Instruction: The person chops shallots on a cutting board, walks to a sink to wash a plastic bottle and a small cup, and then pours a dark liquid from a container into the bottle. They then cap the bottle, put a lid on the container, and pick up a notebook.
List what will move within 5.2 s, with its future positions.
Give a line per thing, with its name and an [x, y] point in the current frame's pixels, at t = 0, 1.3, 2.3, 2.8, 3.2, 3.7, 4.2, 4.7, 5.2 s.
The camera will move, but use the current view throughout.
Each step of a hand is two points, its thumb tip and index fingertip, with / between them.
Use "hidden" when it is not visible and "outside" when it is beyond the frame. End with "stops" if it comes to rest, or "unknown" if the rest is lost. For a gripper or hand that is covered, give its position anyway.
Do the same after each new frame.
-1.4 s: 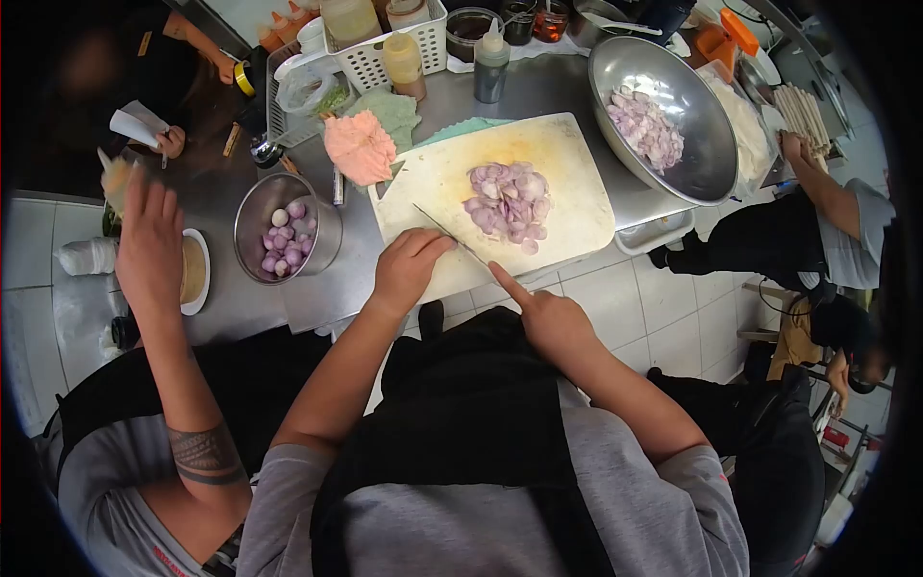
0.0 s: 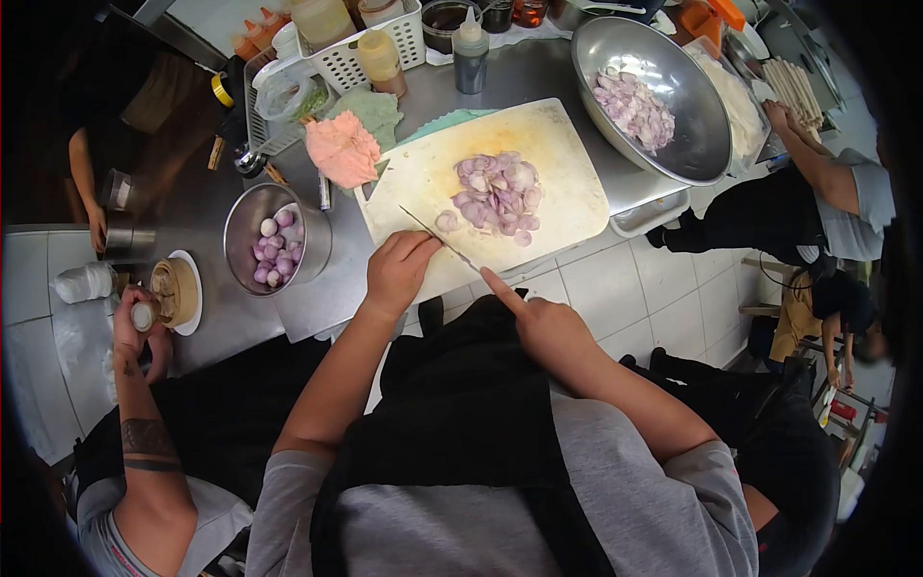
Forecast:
kitchen knife with orange handle: [461, 258] [467, 251] [463, 247] [457, 244] [460, 251] [454, 246] [462, 248] [461, 246] [481, 232]
right hand: [529, 320]/[489, 267] [517, 302]/[489, 250] [524, 300]/[488, 247] [518, 301]/[483, 247] [522, 311]/[484, 254] [509, 302]/[475, 246] [515, 308]/[483, 249] [518, 311]/[485, 253] [528, 296]/[500, 237]

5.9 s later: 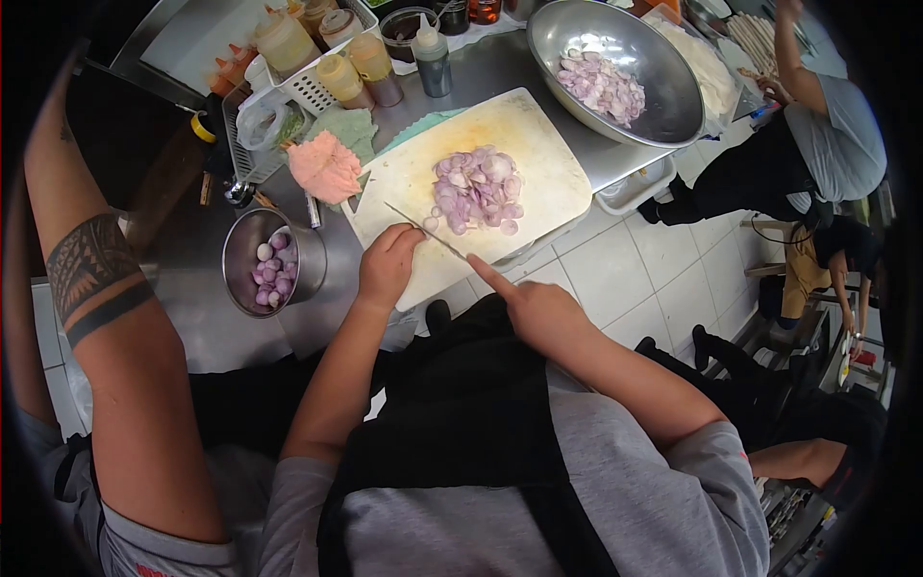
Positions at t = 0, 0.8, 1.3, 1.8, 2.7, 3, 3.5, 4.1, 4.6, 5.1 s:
kitchen knife with orange handle: [450, 248] [453, 250] [448, 259] [456, 267] [451, 253] [466, 260] [474, 248] [455, 259] stops
peeled purple shallot: [419, 234] [417, 235] [415, 234] [415, 235] [411, 233] [389, 243] [365, 238] [411, 242] [420, 231] [420, 236]
right hand: [519, 301]/[475, 247] [518, 308]/[478, 253] [512, 313]/[476, 257] [504, 310]/[473, 259] [486, 283]/[458, 236] [504, 298]/[478, 253] [506, 287]/[488, 239] [502, 305]/[474, 256] [500, 296]/[480, 245] [505, 301]/[480, 251]

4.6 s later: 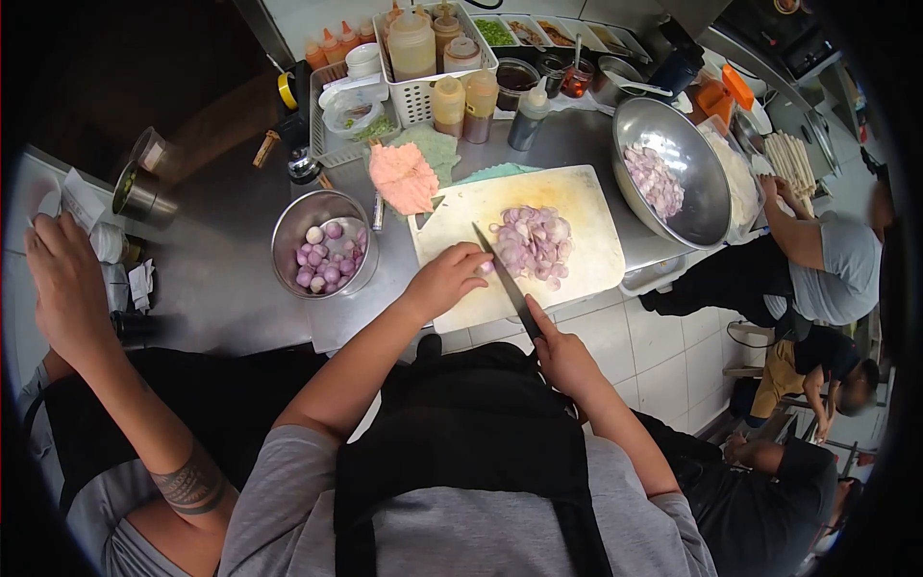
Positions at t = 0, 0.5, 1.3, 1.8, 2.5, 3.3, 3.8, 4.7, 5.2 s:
kitchen knife with orange handle: [515, 294] [512, 297] [503, 286] [500, 290] [495, 287] [504, 298] [493, 285] [487, 280] [484, 280]
left hand: [484, 277]/[490, 256] [476, 274]/[485, 265] [468, 273]/[483, 261] [474, 275]/[483, 262] [476, 273]/[480, 260] [464, 276]/[477, 269] stops
right hand: [538, 340]/[533, 292] [542, 346]/[533, 297] [534, 337]/[523, 291] [529, 344]/[519, 292] [529, 341]/[514, 288] [544, 362]/[524, 306] [530, 343]/[512, 289] [524, 338]/[506, 283] [522, 340]/[504, 283]

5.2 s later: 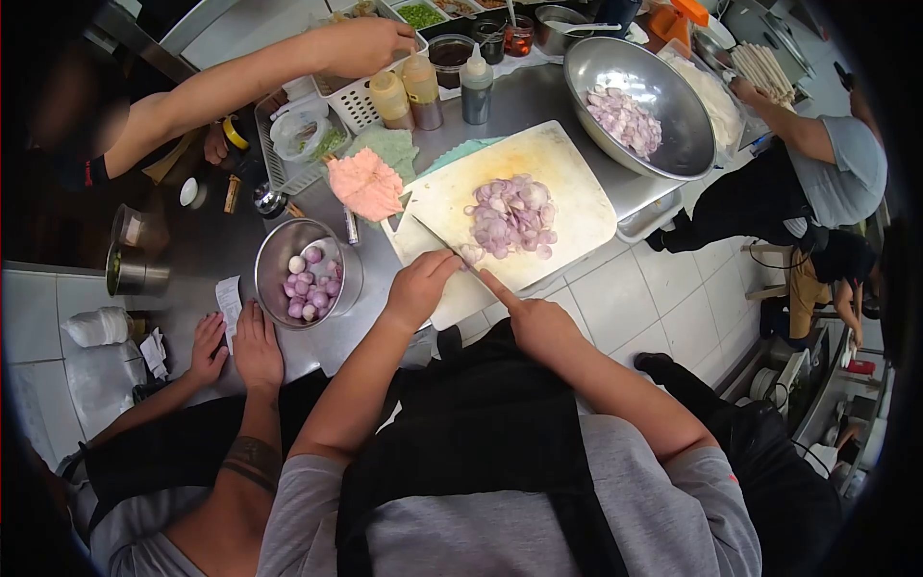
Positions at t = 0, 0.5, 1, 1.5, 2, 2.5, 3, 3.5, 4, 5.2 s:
kitchen knife with orange handle: [469, 267] [479, 275] [473, 274] [480, 267] [470, 298] [481, 286] [512, 256] [495, 263] [491, 260] [487, 261]
peeled purple shallot: hidden hidden hidden hidden hidden [329, 257] [300, 243] [468, 255] stops
left hand: [448, 267]/[457, 258] [448, 269]/[457, 258] [446, 271]/[456, 258] [444, 271]/[455, 258] [292, 233]/[291, 223] [335, 260]/[335, 250] [308, 243]/[303, 222] [472, 262]/[470, 244] stops
right hand: [522, 319]/[489, 265] [533, 330]/[503, 278] [520, 325]/[493, 276] [524, 309]/[497, 260] [524, 330]/[492, 290] [529, 321]/[500, 278] [546, 300]/[529, 251] [540, 315]/[512, 261] [542, 320]/[518, 271] [532, 319]/[505, 262]

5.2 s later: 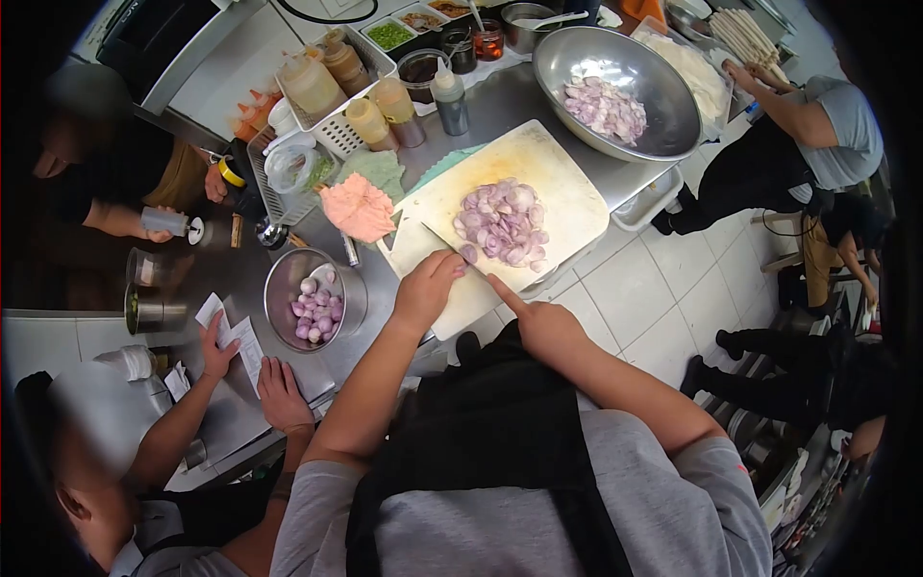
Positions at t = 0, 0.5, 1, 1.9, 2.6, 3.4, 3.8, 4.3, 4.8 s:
kitchen knife with orange handle: [477, 270] [478, 275] [479, 273] [466, 276] [461, 276] [455, 275] [463, 283] stops
peeled purple shallot: [460, 260] [454, 266] [456, 270] [449, 271] stops
left hand: [461, 271]/[461, 259] [459, 271]/[457, 260] [460, 274]/[458, 261] [446, 281]/[455, 270] stops
right hand: [529, 322]/[495, 268] [532, 329]/[496, 277] [529, 321]/[497, 269] [523, 325]/[487, 275] [526, 327]/[487, 278] [515, 321]/[476, 273] [527, 335]/[487, 285] [520, 328]/[481, 278] [529, 336]/[488, 284]

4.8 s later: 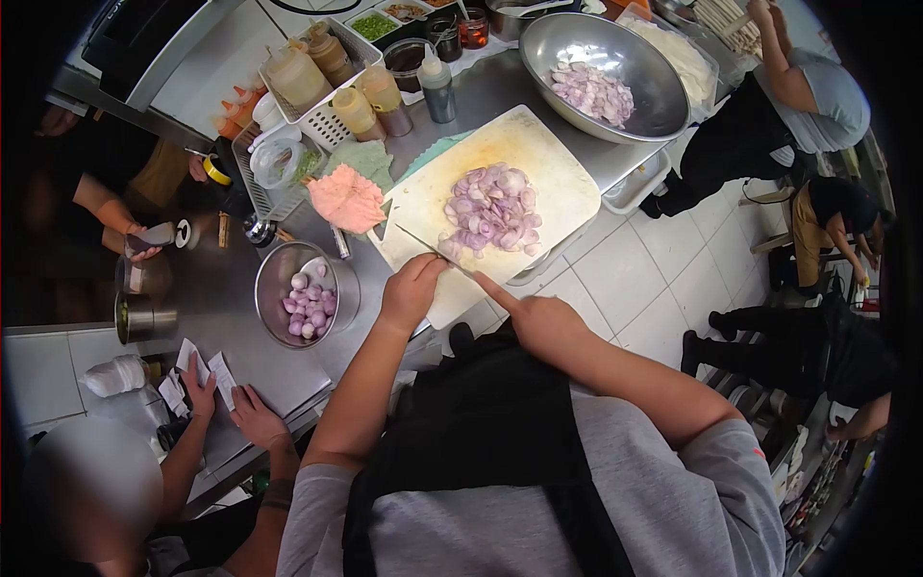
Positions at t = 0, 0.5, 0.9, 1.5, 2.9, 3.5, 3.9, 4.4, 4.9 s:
kitchen knife with orange handle: [457, 265] [459, 270] [449, 261] [477, 273] [488, 187] [368, 377] [368, 377] hidden hidden
left hand: [436, 268]/[443, 258] [432, 267]/[440, 258] [436, 267]/[443, 259] [468, 287]/[459, 253] [420, 335]/[406, 308] [345, 428]/[326, 416] [315, 475]/[298, 465] [365, 486]/[353, 480] [507, 495]/[506, 497]
right hand: [527, 320]/[484, 268] [529, 322]/[486, 271] [509, 305]/[466, 259] [536, 292]/[496, 249] [538, 182]/[518, 140] [421, 198]/[395, 155] [269, 288]/[234, 265] [209, 297]/[183, 281] unknown

